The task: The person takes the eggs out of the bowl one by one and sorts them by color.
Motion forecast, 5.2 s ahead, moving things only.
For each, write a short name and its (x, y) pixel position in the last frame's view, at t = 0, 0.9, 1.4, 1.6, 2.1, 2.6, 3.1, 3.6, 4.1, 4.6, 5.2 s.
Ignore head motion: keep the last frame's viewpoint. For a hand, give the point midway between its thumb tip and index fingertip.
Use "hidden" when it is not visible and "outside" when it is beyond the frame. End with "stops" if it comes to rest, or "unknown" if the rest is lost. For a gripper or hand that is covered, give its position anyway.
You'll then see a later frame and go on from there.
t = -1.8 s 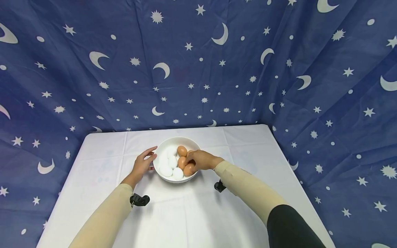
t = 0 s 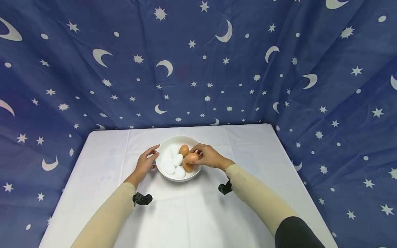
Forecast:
brown egg: (192, 158) (195, 154) (195, 155) (195, 155) (198, 154) (202, 153) (205, 151) (212, 149) (219, 149) (221, 149) (223, 151)
right hand: (191, 158) (193, 153) (193, 154) (193, 155) (196, 154) (199, 153) (203, 150) (210, 149) (217, 148) (219, 149) (222, 149)

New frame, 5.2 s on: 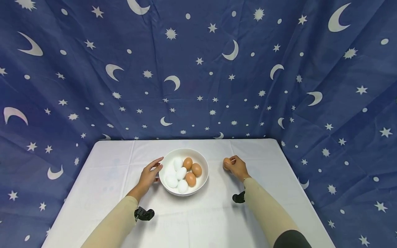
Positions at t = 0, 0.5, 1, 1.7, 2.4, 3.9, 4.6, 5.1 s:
right hand: (226, 162) (228, 163) (228, 163) (229, 163) (215, 153) (191, 164) stops

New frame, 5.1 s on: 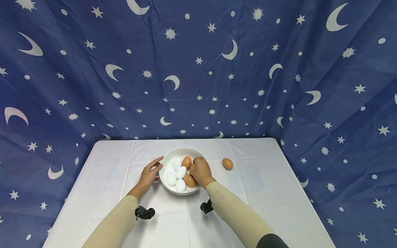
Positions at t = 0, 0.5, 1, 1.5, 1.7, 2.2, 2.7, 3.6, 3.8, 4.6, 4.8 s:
brown egg: (193, 168) (192, 167) (192, 165) (192, 164) (193, 164) (197, 164) (202, 163) (225, 150) (231, 151) (239, 159) (239, 161)
right hand: (191, 166) (191, 166) (190, 164) (191, 163) (192, 162) (195, 162) (200, 161) (224, 148) (230, 147) (239, 156) (239, 158)

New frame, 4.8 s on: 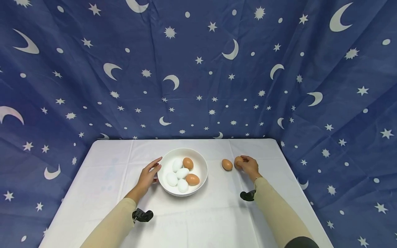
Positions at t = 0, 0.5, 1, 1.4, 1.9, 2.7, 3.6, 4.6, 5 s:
right hand: (239, 159) (239, 161) (240, 160) (234, 152) (196, 164) (189, 177) (189, 178) (187, 176) (191, 172)

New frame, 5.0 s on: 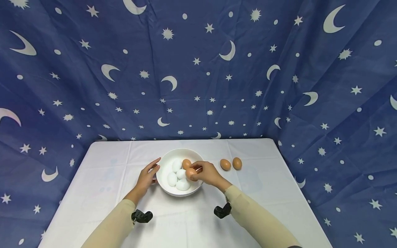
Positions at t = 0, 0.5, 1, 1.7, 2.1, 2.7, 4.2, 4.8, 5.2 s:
brown egg: (191, 174) (203, 162) (219, 152) (246, 149) (249, 157) (248, 163) hidden (246, 165) (246, 165)
right hand: (190, 172) (201, 160) (218, 149) (246, 145) (249, 154) (249, 160) (226, 143) (188, 156) (185, 161)

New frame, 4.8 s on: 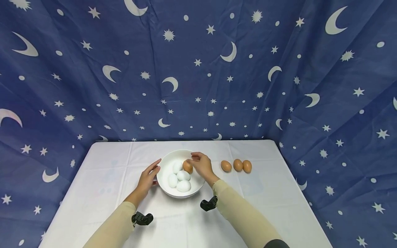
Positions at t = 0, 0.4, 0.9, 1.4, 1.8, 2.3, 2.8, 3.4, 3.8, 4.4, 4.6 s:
brown egg: (187, 167) (187, 165) (186, 166) (186, 166) (185, 166) (186, 164) (189, 164) (194, 166) (200, 163) (220, 155) (231, 152)
right hand: (189, 157) (186, 162) (185, 164) (186, 164) (185, 163) (185, 160) (188, 161) (193, 163) (199, 160) (219, 153) (231, 149)

